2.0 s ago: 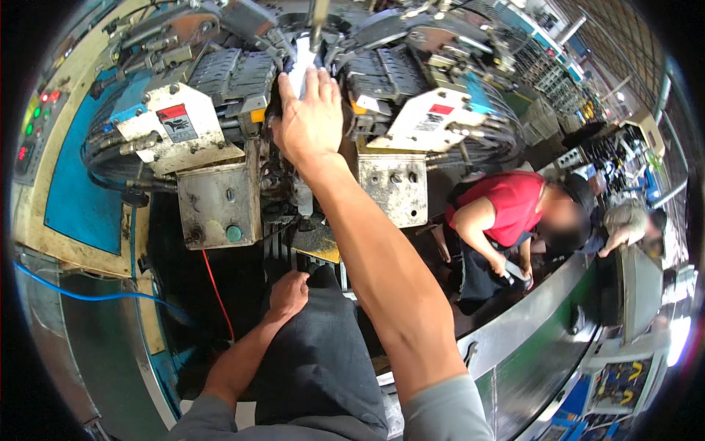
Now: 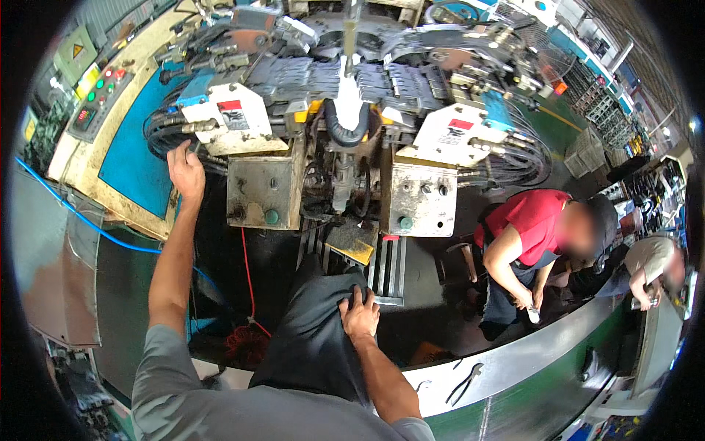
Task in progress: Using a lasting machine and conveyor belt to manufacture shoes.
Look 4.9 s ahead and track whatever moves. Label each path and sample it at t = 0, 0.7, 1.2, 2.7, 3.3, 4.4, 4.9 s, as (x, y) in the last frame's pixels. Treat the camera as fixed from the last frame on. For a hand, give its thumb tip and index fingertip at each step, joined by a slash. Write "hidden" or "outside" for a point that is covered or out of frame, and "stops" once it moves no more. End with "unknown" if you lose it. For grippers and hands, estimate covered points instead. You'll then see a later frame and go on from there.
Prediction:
black shoe with white insole: (348, 108) (348, 108) (348, 108) (334, 172) (342, 346) (135, 270) (139, 264)
left hand: (188, 152)/(189, 142) (189, 150)/(189, 139) (193, 150)/(192, 139) (332, 152)/(341, 158) (336, 365)/(350, 305) (150, 284)/(143, 271) (385, 360)/(393, 356)
right hand: (344, 301)/(358, 286) (342, 296)/(357, 281) (346, 299)/(361, 284) (348, 314)/(362, 298) (407, 291)/(397, 265) (415, 409)/(419, 401) outside

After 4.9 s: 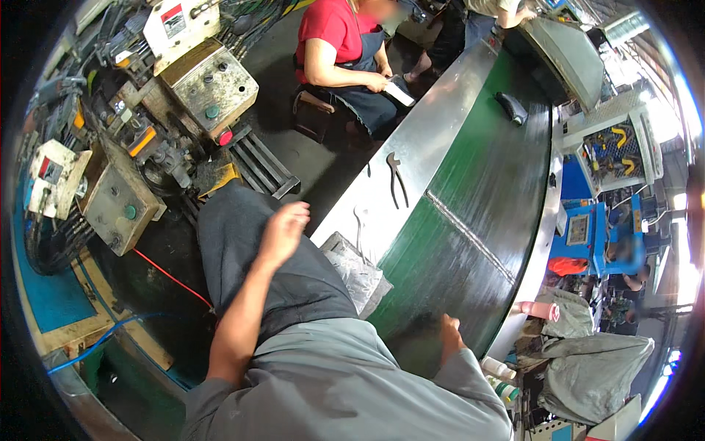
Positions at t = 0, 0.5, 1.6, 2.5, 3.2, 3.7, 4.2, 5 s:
black shoe with white insole: (119, 368) (120, 336) stops
left hand: (299, 221)/(305, 211) (337, 231)/(341, 224) (323, 228)/(328, 221) (315, 232)/(321, 226) (331, 232)/(336, 226) (418, 317)/(420, 315) (423, 321)/(426, 319) (333, 234)/(344, 229)
right hand: (440, 316)/(445, 316) (404, 324)/(432, 318) (408, 306)/(432, 323) (399, 303)/(421, 320) (404, 337)/(415, 324) (406, 354)/(411, 323) (407, 346)/(406, 313) (401, 344)/(411, 336)

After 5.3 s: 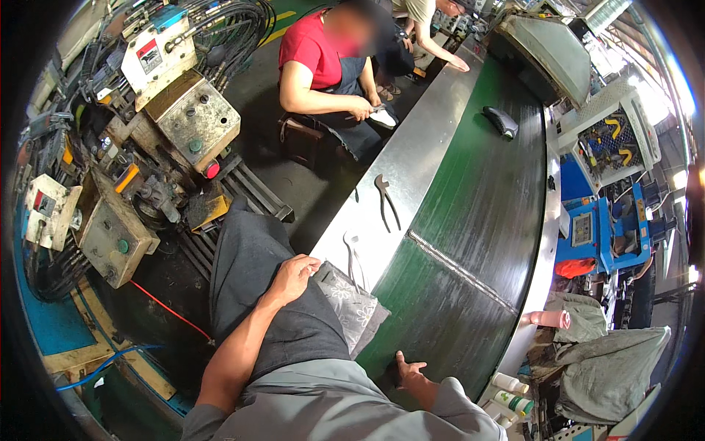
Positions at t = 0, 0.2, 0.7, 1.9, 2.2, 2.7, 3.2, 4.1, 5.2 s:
black shoe with white insole: (381, 116) (381, 116) (381, 116) (381, 116) (381, 116) (381, 116) (381, 116) (381, 116) (338, 220)
left hand: (308, 268)/(317, 264) (290, 271)/(300, 266) (295, 268)/(302, 264) (297, 266)/(305, 261) (300, 268)/(305, 261) (306, 274)/(309, 266) (304, 273)/(307, 266) (307, 269)/(311, 262) (323, 194)/(308, 171)
right hand: (390, 380)/(399, 362) (382, 378)/(392, 355) (379, 360)/(414, 363) (375, 380)/(402, 362) (380, 357)/(413, 365) (380, 358)/(408, 365) (366, 348)/(404, 354) (438, 240)/(455, 222) (340, 251)/(362, 226)

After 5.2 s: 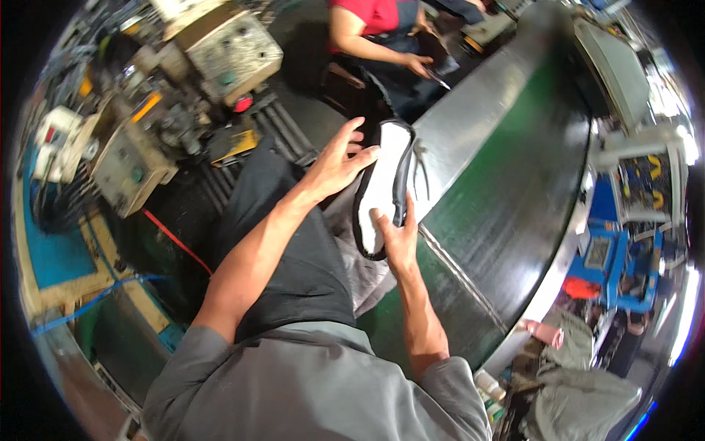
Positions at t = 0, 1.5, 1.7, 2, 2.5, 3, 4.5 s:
black shoe with white insole: (384, 187) (116, 182) (94, 121) (105, 114) (103, 113) (98, 70) (107, 65)
left hand: (371, 150)/(359, 123) (170, 201)/(166, 187) (211, 215)/(204, 204) (204, 212)/(198, 201) (203, 214)/(199, 205) (200, 205)/(195, 196) (66, 199)/(63, 190)
right hand: (374, 213)/(402, 192) (184, 223)/(144, 201) (124, 151)/(98, 131) (129, 144)/(109, 123) (127, 141)/(104, 122) (109, 90)/(93, 76) (224, 184)/(233, 170)

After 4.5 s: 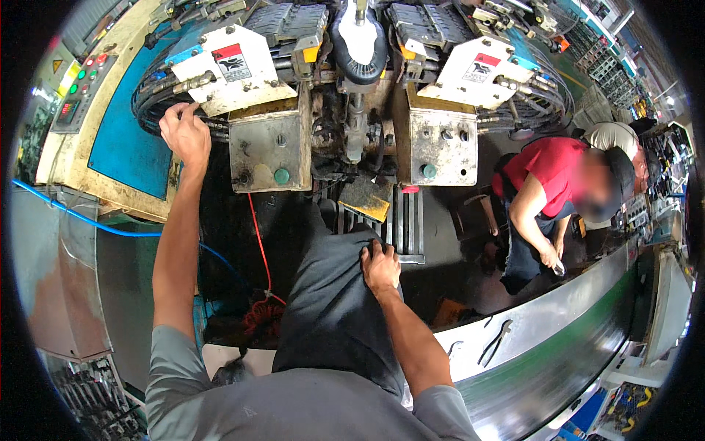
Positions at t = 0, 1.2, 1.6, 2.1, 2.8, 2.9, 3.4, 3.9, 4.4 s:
black shoe with white insole: (359, 40) (359, 40) (359, 40) (359, 40) (359, 40) (359, 40) (364, 98) (381, 237) (395, 304)
left hand: (192, 116)/(196, 104) (192, 115)/(198, 108) (194, 114)/(199, 107) (194, 116)/(197, 109) (194, 131)/(192, 114) (229, 126)/(230, 110) (356, 64)/(373, 78) (366, 247)/(377, 200) (392, 328)/(387, 261)
right hand: (364, 250)/(377, 240) (370, 245)/(378, 240) (372, 243)/(379, 239) (373, 248)/(380, 245) (378, 262)/(388, 255) (384, 263)/(393, 256) (393, 262)/(404, 254) (447, 243)/(437, 207) (416, 297)/(433, 258)

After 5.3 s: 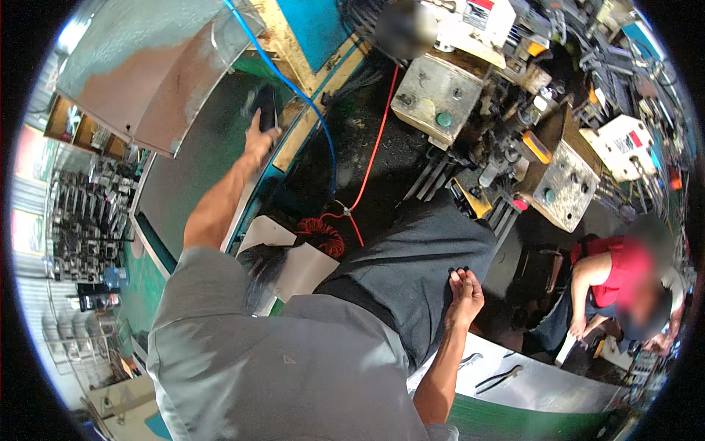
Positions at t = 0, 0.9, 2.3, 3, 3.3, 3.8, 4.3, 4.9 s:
left hand: (276, 129)/(263, 112) (568, 144)/(575, 141) (544, 101)/(533, 96) (538, 105)/(531, 102) (536, 103)/(531, 100) (537, 111)/(532, 110) stops
right hand: (470, 278)/(467, 271) (475, 250)/(473, 244) (485, 238)/(484, 235) (485, 245)/(485, 242) stops

